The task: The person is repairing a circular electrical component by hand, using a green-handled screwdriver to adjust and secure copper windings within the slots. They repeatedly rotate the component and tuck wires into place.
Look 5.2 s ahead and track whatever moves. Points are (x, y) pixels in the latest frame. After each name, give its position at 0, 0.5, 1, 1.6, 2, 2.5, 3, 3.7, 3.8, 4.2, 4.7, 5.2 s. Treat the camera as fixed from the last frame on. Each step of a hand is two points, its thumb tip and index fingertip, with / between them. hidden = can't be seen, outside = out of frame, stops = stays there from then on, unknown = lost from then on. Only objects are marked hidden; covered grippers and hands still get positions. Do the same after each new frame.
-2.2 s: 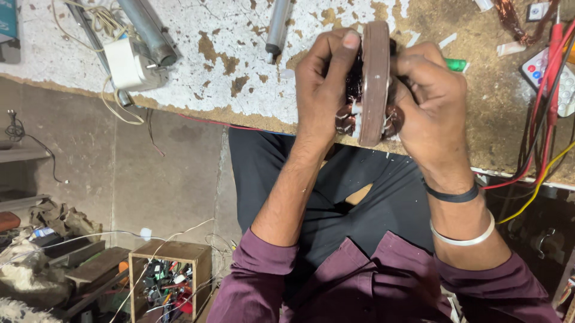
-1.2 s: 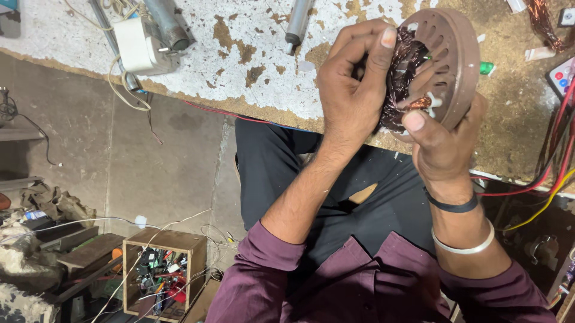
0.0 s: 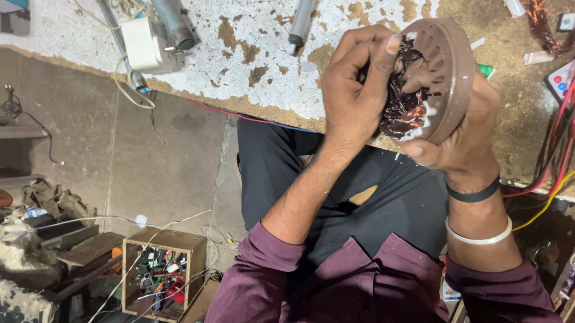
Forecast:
round brown motor stator with copper windings: (424, 83) (416, 91) (423, 86) (425, 86) (425, 86) (399, 95) (402, 76) (413, 70) (418, 72) (406, 77) (413, 79) (413, 77)
left hand: (394, 48)/(396, 72) (393, 41)/(400, 72) (392, 46)/(389, 73) (401, 48)/(395, 72) (398, 50)/(394, 76) (386, 41)/(380, 75) (386, 20)/(382, 49) (388, 21)/(379, 55) (387, 22)/(377, 60) (385, 23)/(387, 48) (392, 25)/(383, 57) (390, 29)/(395, 40)
right hand: (404, 152)/(411, 81) (396, 168)/(402, 68) (432, 152)/(405, 79) (551, 110)/(423, 69) (516, 112)/(426, 38) (367, 168)/(414, 75) (368, 145)/(415, 56) (398, 128)/(439, 56) (474, 109)/(436, 45) (491, 99)/(439, 54) (477, 78)/(444, 86) (492, 97)/(435, 63)

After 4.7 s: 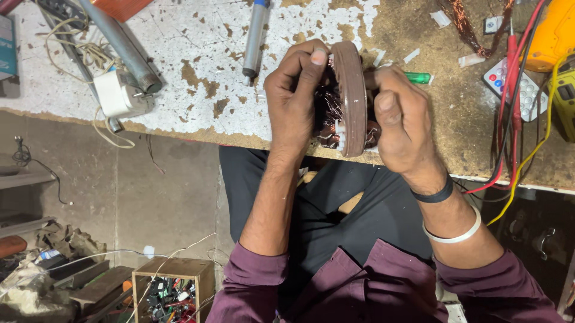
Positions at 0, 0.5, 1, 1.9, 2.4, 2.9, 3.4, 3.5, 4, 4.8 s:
round brown motor stator with copper windings: (348, 100) (346, 98) (350, 106) (354, 96) (357, 96) (354, 105) (345, 109) (347, 108) (355, 110) (343, 116)
left hand: (320, 56)/(322, 82) (321, 59)/(331, 66) (332, 69)/(338, 78) (335, 70)/(340, 63) (335, 69)/(341, 71) (328, 71)/(333, 77) (326, 71)/(332, 83) (327, 71)/(333, 83) (335, 76)/(344, 86) (325, 77)/(334, 87)
right hand: (388, 97)/(381, 101) (393, 115)/(364, 83) (414, 127)/(357, 94) (334, 164)/(346, 80) (338, 153)/(347, 109) (377, 99)/(378, 90) (365, 96)/(373, 85) (367, 98)/(379, 80) (372, 78)/(385, 82) (354, 112)/(366, 101)

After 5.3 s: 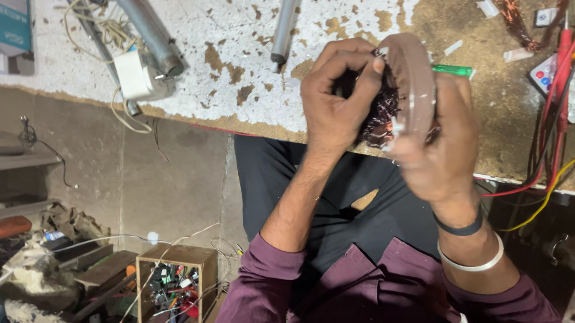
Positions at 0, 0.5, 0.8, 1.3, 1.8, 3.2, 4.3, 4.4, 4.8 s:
round brown motor stator with copper windings: (402, 94) (420, 86) (422, 91) (423, 89) (424, 88) (435, 90) (436, 99) (435, 98) (444, 89)
left hand: (374, 68)/(378, 69) (385, 64)/(383, 72) (385, 64)/(385, 76) (398, 83)/(391, 87) (398, 86)/(394, 84) (433, 152)/(403, 118) (434, 164)/(398, 30) (436, 166)/(392, 30) (436, 158)/(405, 34)
right hand: (389, 131)/(417, 82) (420, 115)/(416, 85) (422, 127)/(417, 91) (433, 118)/(445, 58) (437, 113)/(429, 69) (492, 107)/(459, 59) (492, 114)/(454, 62) (488, 111)/(456, 62) (505, 99)/(469, 52)

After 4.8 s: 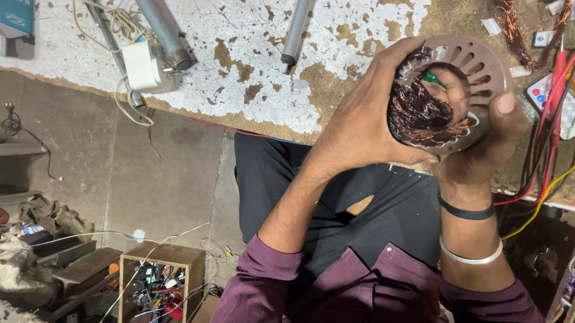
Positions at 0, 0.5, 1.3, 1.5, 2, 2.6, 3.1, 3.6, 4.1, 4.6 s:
round brown motor stator with copper windings: (447, 94) (448, 95) (444, 90) (444, 90) (429, 79) (437, 78) (451, 81) (429, 95) (431, 67) (424, 88)
left hand: (436, 160)/(413, 38) (439, 159)/(410, 50) (432, 154)/(407, 42) (430, 157)/(406, 42) (442, 143)/(375, 21) (446, 144)/(399, 42) (458, 202)/(451, 53) (447, 111)/(433, 63) (484, 181)/(500, 155) (391, 75)/(380, 59)
right hand: (505, 105)/(470, 60) (503, 104)/(468, 61) (487, 101)/(461, 54) (478, 101)/(463, 49) (490, 118)/(452, 29) (469, 118)/(434, 72) (453, 128)/(469, 28) (440, 134)/(444, 45) (444, 132)/(453, 47) (464, 122)/(443, 53)

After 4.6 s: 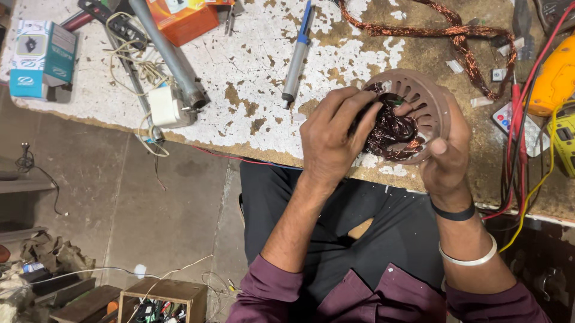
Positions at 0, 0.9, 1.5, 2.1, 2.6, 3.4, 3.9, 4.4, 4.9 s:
round brown motor stator with copper windings: (404, 117) (393, 116) (393, 122) (394, 132) (391, 128) (382, 129) (395, 124) (396, 127) (394, 130)
left hand: (378, 107)/(368, 94) (386, 118)/(371, 86) (372, 97)/(363, 97) (383, 112)/(376, 107) (384, 116)/(371, 102) (374, 108)/(368, 101) (384, 112)/(377, 104) (388, 122)/(381, 111) (379, 124)/(374, 103)
right hand: (437, 141)/(418, 90) (413, 148)/(410, 87) (406, 162)/(411, 88) (420, 99)/(417, 87) (400, 98)/(404, 103) (386, 113)/(408, 111) (394, 111)/(409, 116) (397, 109)/(420, 114) (391, 114)/(395, 115)

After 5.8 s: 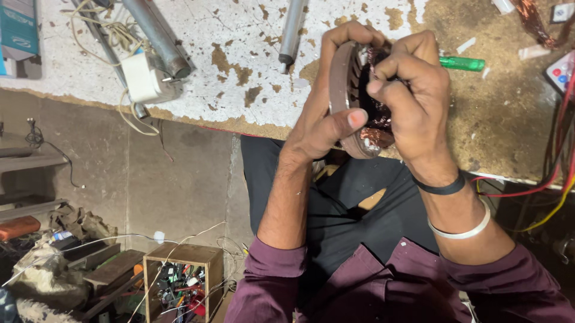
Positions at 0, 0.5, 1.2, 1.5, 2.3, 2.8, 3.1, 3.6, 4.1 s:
round brown motor stator with copper windings: (361, 99) (368, 103) (375, 106) (378, 105) (376, 106) (387, 109) stops
left hand: (363, 121)/(363, 42) (366, 125)/(373, 45) (377, 122)/(384, 47) (374, 122)/(379, 48) (375, 121)/(382, 49) (384, 123)/(389, 33) (384, 120)/(390, 35) (376, 109)/(387, 46) (379, 110)/(387, 44)
right hand: (373, 82)/(378, 89) (390, 86)/(390, 94) (395, 79)/(409, 96) (401, 77)/(408, 67) (399, 85)/(415, 95) (399, 89)/(415, 75) (398, 81)/(417, 78) (397, 99)/(403, 89) (394, 103)/(389, 85)

